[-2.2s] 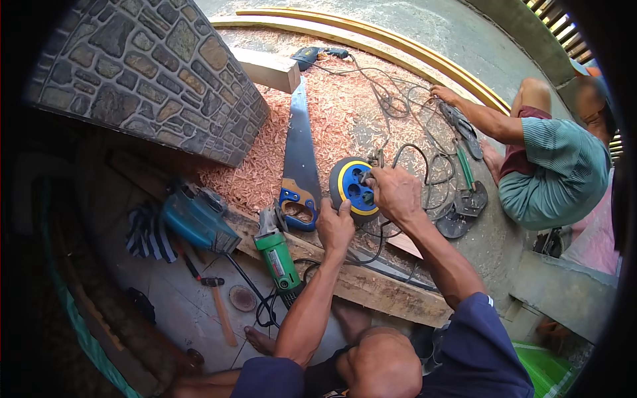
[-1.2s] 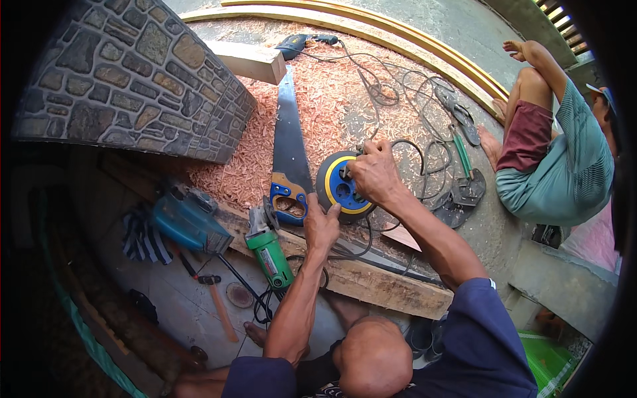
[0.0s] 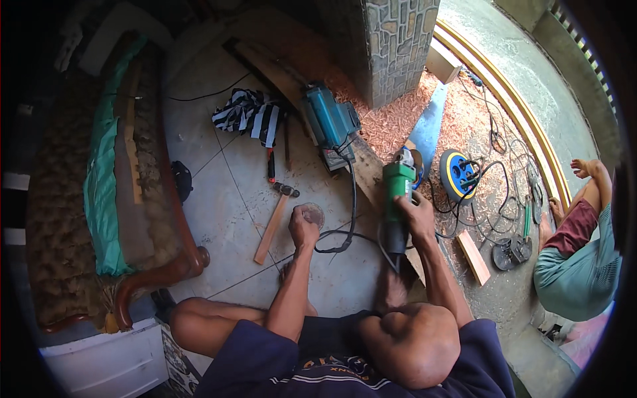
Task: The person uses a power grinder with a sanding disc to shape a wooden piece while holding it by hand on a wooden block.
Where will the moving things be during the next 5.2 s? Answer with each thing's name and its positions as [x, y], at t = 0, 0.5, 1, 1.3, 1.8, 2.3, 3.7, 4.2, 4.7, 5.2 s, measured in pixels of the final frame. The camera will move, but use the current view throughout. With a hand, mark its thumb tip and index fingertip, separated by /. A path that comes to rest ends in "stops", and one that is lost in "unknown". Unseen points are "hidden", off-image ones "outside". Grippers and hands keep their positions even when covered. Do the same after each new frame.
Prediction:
green angle grinder: [398, 194] [420, 197] [428, 245] [429, 246] [424, 247] [410, 255] [401, 245] [398, 253] [398, 251] [388, 259]
black cutting disc: [416, 165] [459, 136] [477, 212] [480, 225] [466, 226] [445, 235] hidden hidden hidden hidden
left hand: [309, 217]/[305, 208] [422, 227]/[378, 162] [447, 264]/[433, 207] [442, 265]/[441, 211] [446, 259]/[434, 211] [429, 268]/[425, 223] [421, 242]/[402, 212] [416, 250]/[401, 223] [417, 245]/[399, 217] [408, 254]/[395, 225]
right hand: [396, 198]/[403, 190] [409, 228]/[441, 190] [483, 184]/[465, 170] [501, 186]/[475, 176] [489, 186]/[472, 212] [459, 186]/[455, 215] [444, 177]/[428, 185] [430, 185]/[423, 198] [423, 187]/[418, 198] [421, 190]/[417, 208]

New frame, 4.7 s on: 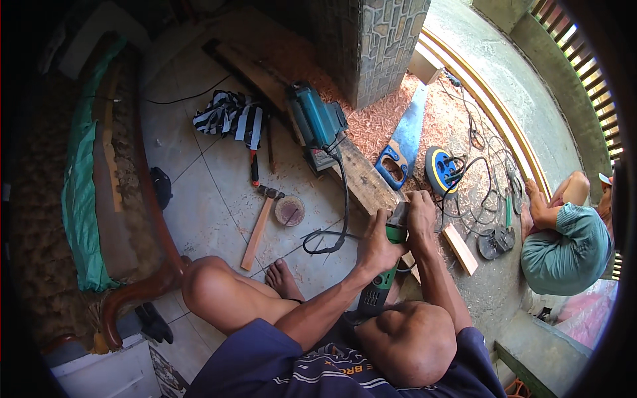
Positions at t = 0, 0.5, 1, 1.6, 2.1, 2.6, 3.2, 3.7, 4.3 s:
green angle grinder: [390, 249] [382, 258] [368, 272] [394, 256] [402, 250] [405, 251] [412, 254] [411, 251] [401, 269]
left hand: [409, 242]/[390, 216] [401, 251]/[386, 224] [376, 275]/[369, 231] [405, 239]/[402, 223] [396, 223]/[402, 209] [405, 224]/[401, 218] [425, 206]/[414, 219] [397, 211]/[398, 226] [420, 259]/[414, 224]
right hand: [412, 186]/[407, 197] [411, 189]/[406, 207] [365, 213]/[376, 222] [402, 196]/[406, 207] [403, 200]/[408, 208] [401, 199]/[409, 219] [429, 211]/[425, 221] [414, 206]/[419, 223] [435, 237]/[445, 237]

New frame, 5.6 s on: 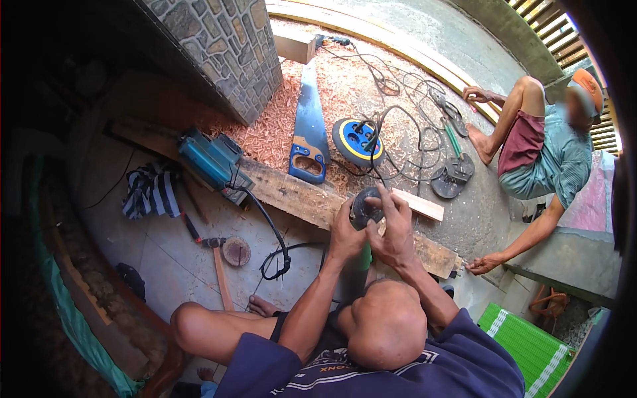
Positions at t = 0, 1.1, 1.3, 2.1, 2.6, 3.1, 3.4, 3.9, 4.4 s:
black cutting disc: [366, 207] [354, 212] [359, 213] [370, 210] [376, 209] [368, 209] [261, 214] [198, 226] [198, 226]
yellow-rimmed sanding disc: [236, 251] [236, 251] [236, 251] [236, 251] [236, 251] [236, 251] [240, 252] [232, 240] [388, 195]
small dark lock nut: hidden hidden hidden hidden hidden [194, 231] [205, 224] [222, 213] [222, 213]
left hand: [374, 225]/[358, 199] [366, 225]/[353, 203] [369, 227]/[356, 203] [373, 227]/[358, 201] [362, 237]/[344, 208] [198, 223]/[198, 220] [237, 243]/[231, 245] [236, 245]/[228, 243] [354, 226]/[333, 196]
right hand: [374, 225]/[382, 186] [364, 220]/[366, 198] [368, 223]/[369, 204] [367, 220]/[368, 205] [367, 235]/[357, 217] [352, 224]/[351, 188] [265, 257]/[238, 233] [282, 242]/[269, 220] [375, 224]/[380, 169]

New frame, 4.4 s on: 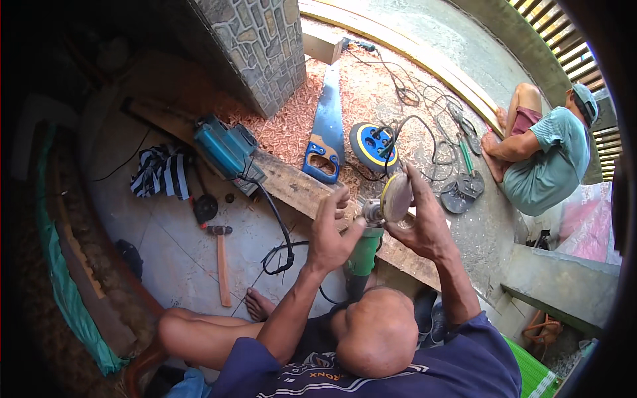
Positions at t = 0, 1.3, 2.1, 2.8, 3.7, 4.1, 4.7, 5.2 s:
green angle grinder: [364, 249] [372, 253] [380, 251] [384, 251] [383, 251] [385, 252] [387, 248] [388, 247]
yellow-rimmed sanding disc: [396, 197] [389, 219] [396, 215] [402, 214] [389, 218] [392, 216] [406, 218] [422, 216]
left hand: [359, 226]/[341, 194] [385, 238]/[369, 204] [390, 236]/[373, 203] [394, 236]/[376, 203] [393, 235]/[375, 203] [393, 233]/[377, 205] [401, 228]/[377, 206] [402, 230]/[381, 209]
right hand: [380, 226]/[391, 171] [396, 230]/[403, 210] [406, 225]/[409, 205] [409, 222]/[416, 209] [393, 224]/[397, 198] [394, 225]/[400, 187] [403, 227]/[422, 193] [423, 215]/[438, 228]

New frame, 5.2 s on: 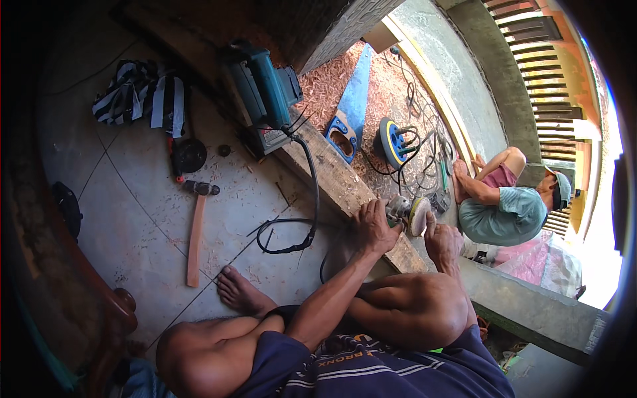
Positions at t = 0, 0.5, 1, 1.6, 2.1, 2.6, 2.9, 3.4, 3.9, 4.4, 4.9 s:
green angle grinder: [379, 237] [381, 236] [381, 235] [379, 234] [384, 233] [389, 229] [419, 208] [442, 266] [458, 275] [450, 211] [467, 198]
yellow-rimmed sanding disc: [419, 216] [419, 215] [419, 216] [417, 215] [419, 217] [410, 204] [439, 168] [420, 254] [442, 255] [464, 158] [497, 147]
teal electric planer: [262, 93] [262, 93] [262, 93] [262, 93] [262, 93] [262, 93] [262, 93] [225, 46] [220, 17] [240, 18] [240, 18]
left hand: [401, 224]/[387, 201] [401, 222]/[389, 199] [401, 225]/[387, 200] [400, 224]/[386, 200] [403, 223]/[388, 201] [410, 214]/[394, 182] [398, 158]/[392, 119] [231, 22]/[209, 19] outside [362, 186]/[362, 146] [418, 250]/[446, 222]
right hand: [427, 216]/[431, 229] [419, 226]/[433, 199] [425, 220]/[435, 203] [435, 215]/[447, 199] [409, 231]/[438, 192] [395, 239]/[390, 218] [432, 216]/[410, 192] [434, 283]/[431, 262] [389, 309]/[382, 279] [449, 211]/[437, 181] [475, 192]/[453, 175]

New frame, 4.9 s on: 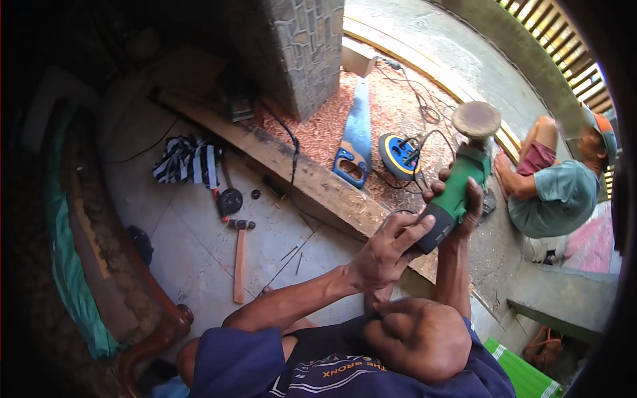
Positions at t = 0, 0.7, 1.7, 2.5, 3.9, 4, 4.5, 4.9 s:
green angle grinder: [458, 189] [501, 238] [475, 241] [458, 252] [368, 223] [367, 225] [380, 221] [380, 217]
yellow-rimmed sanding disc: [477, 119] [497, 182] [459, 193] [440, 203] [325, 205] [323, 208] [341, 204] [343, 204]
wooden-handled hammer: [240, 260] [240, 260] [233, 267] [354, 218] [332, 199] [333, 200] [326, 204] [326, 205]
left hand: [417, 257]/[430, 221] [288, 194]/[287, 194] [236, 272]/[227, 267] [334, 206]/[313, 196] [294, 216]/[286, 201] [294, 217]/[286, 201] stops
right hand: [467, 180]/[440, 171] [442, 279]/[442, 255] [429, 279]/[432, 252] [446, 256]/[454, 236] [365, 254]/[380, 206] [364, 257]/[379, 208] [375, 248]/[392, 219] [380, 243]/[396, 219]

